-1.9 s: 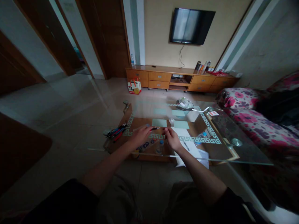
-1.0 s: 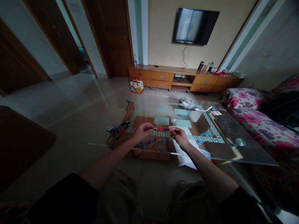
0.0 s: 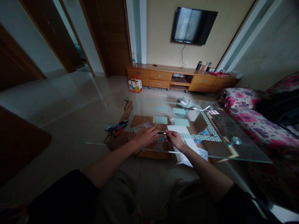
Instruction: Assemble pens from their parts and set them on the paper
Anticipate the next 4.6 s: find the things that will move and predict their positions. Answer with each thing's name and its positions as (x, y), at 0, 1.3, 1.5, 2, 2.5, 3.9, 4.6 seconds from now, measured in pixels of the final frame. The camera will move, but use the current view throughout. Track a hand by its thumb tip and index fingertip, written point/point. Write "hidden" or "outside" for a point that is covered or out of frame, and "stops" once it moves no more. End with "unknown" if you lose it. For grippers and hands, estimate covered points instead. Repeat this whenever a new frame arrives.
right hand: (167, 130)/(165, 138) (165, 134)/(163, 140) (165, 134)/(163, 140) (164, 136)/(164, 139) (166, 132)/(165, 137) (165, 134)/(165, 136) (177, 135)/(176, 135)

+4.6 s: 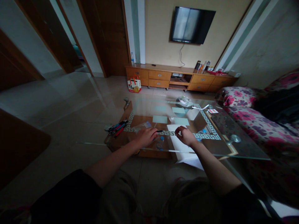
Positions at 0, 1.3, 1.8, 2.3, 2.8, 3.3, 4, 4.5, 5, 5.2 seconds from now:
short black pen piece: hidden hidden hidden hidden hidden hidden (164, 133) (167, 133) (175, 126) (180, 129)
right hand: (177, 134)/(176, 134) (175, 133)/(172, 127) (168, 135)/(164, 131) (165, 137)/(164, 134) (165, 136)/(165, 137) (165, 137)/(164, 137) (165, 135)/(165, 134) (166, 135)/(166, 133) (177, 127)/(176, 126) (181, 130)/(179, 128)

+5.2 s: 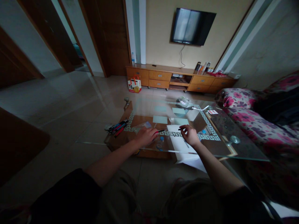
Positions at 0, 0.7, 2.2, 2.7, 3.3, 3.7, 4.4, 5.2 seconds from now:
short black pen piece: (181, 129) (179, 135) hidden hidden hidden hidden hidden hidden
right hand: (181, 130)/(180, 128) (181, 137)/(177, 132) (166, 137)/(164, 135) (165, 137)/(166, 138) (165, 137)/(167, 138) (165, 137)/(165, 134) stops

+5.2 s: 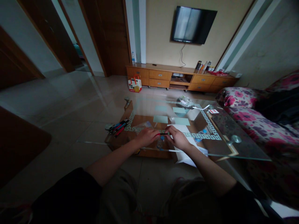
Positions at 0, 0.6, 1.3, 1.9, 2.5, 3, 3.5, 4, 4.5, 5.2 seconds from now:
black pen grip tube: (164, 134) (163, 132) (174, 126) (175, 133) (176, 134) (176, 134) (177, 134) (178, 134) stops
left hand: (159, 136)/(158, 136) (159, 136)/(163, 132) (158, 135)/(160, 133) stops
right hand: (167, 136)/(166, 134) (166, 132)/(166, 130) (177, 126)/(177, 124) (176, 132)/(174, 131) (176, 133)/(174, 131) (176, 134)/(174, 131) (176, 134)/(174, 130) (175, 132)/(174, 124) (165, 139)/(160, 130) (166, 138)/(162, 128)

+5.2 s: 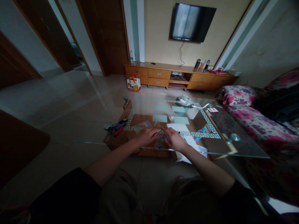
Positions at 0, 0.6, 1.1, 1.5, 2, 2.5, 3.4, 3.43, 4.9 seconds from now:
thin white pen refill: (160, 130) (160, 130) (160, 129) (160, 130) (161, 130) (161, 130) (158, 124) (158, 124) (168, 120)
left hand: (157, 134)/(159, 132) (156, 134)/(158, 132) (156, 134)/(159, 132) (156, 134)/(159, 133) (157, 134)/(159, 133) (157, 134)/(159, 132) (158, 131)/(159, 127) (158, 131)/(159, 126) (159, 133)/(160, 124)
right hand: (165, 138)/(161, 128) (171, 131)/(169, 128) (174, 128)/(173, 124) (171, 134)/(170, 130) (172, 135)/(171, 131) (172, 135)/(171, 131) (165, 135)/(163, 131) (165, 135)/(162, 131) (165, 133)/(165, 124)

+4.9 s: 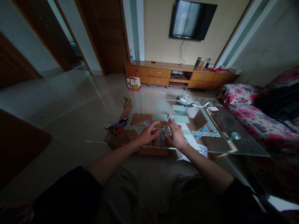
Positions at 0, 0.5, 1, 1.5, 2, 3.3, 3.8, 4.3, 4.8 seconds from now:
red pen barrel: (154, 132) (153, 132) (153, 132) (153, 132) (153, 132) (159, 130) (161, 129) (162, 131) (163, 132)
thin white pen refill: (168, 119) (167, 121) (167, 130) hidden hidden hidden hidden hidden hidden
left hand: (159, 132)/(160, 123) (159, 132)/(160, 123) (159, 132)/(160, 124) (159, 132)/(160, 124) (159, 132)/(160, 125) (157, 128)/(158, 129) (157, 128)/(155, 128) (160, 132)/(162, 133) (160, 135)/(160, 135)
right hand: (166, 132)/(165, 123) (167, 133)/(164, 126) (168, 138)/(165, 134) (169, 137)/(166, 136) (169, 138)/(167, 137) (165, 133)/(163, 130) (167, 132)/(165, 129) (165, 135)/(163, 132) (164, 139)/(162, 137)

